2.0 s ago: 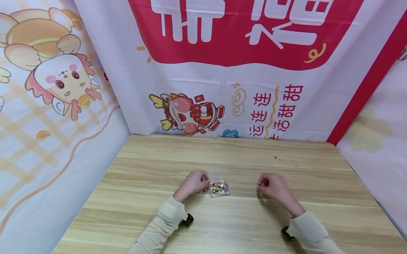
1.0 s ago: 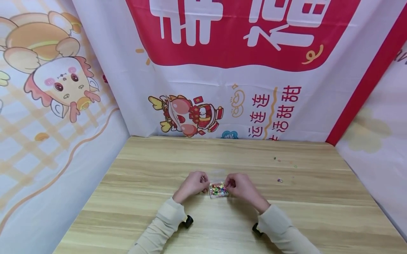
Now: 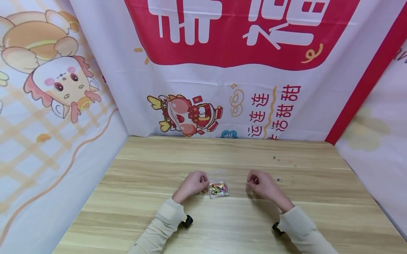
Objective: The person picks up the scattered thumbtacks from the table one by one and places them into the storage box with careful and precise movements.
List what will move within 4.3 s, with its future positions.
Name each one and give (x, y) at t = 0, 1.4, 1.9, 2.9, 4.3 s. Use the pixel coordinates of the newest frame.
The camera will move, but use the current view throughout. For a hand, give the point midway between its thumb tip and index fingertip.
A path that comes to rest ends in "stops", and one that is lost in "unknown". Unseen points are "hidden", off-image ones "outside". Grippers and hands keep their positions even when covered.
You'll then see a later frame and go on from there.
white thumbtack: (281, 180) (281, 180) (280, 180) (277, 183) (235, 184)
right hand: (245, 183) (278, 181) (277, 180) (273, 185) (232, 184)

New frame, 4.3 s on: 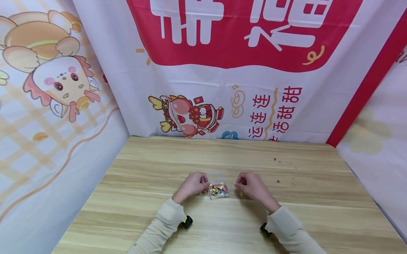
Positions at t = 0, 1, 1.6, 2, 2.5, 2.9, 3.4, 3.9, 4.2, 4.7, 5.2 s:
white thumbtack: (236, 185) (225, 186) hidden hidden hidden hidden hidden hidden hidden hidden hidden
dark purple thumbtack: (278, 181) (278, 181) (278, 181) (278, 181) (278, 181) (278, 181) (278, 181) (276, 180) (271, 180) (256, 181) (242, 184)
right hand: (233, 185) (223, 186) (242, 183) (255, 182) (268, 181) (274, 182) (275, 182) (273, 181) (267, 181) (253, 181) (240, 184)

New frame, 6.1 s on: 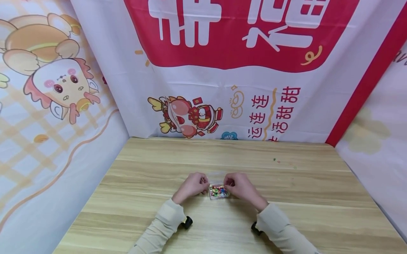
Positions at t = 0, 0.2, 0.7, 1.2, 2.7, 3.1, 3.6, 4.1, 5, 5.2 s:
yellow thumbtack: hidden hidden hidden hidden (278, 179) (277, 182) (267, 182) (256, 184) (232, 187) (226, 187)
right hand: (222, 187) (222, 187) (236, 183) (253, 182) (275, 181) (276, 183) (264, 184) (253, 185) (229, 189) (223, 189)

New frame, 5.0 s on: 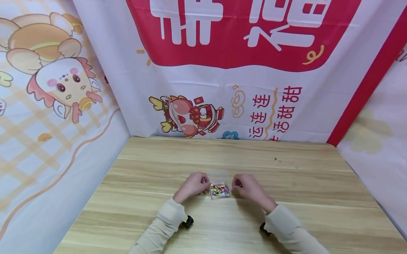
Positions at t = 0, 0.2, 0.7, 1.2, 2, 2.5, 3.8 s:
yellow thumbtack: (233, 186) (227, 186) (220, 187) hidden hidden hidden hidden
right hand: (230, 188) (224, 188) (217, 189) (236, 186) (273, 184) (287, 178) (292, 182)

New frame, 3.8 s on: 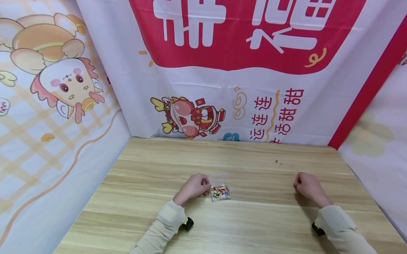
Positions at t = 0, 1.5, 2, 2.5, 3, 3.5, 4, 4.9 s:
pale thumbtack: (295, 186) (246, 185) (229, 186) (217, 189) hidden hidden hidden hidden
right hand: (293, 185) (242, 184) (226, 187) (215, 190) (225, 189) (248, 183) (267, 178) (294, 167)

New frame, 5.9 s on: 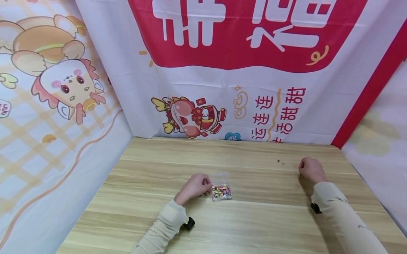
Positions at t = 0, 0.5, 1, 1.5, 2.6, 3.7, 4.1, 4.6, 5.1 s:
light green thumbtack: (300, 169) (293, 171) (276, 175) (258, 181) (229, 186) hidden hidden hidden hidden
right hand: (298, 170) (291, 173) (273, 176) (256, 181) (226, 187) (252, 177) (270, 169) (279, 163) (280, 165)

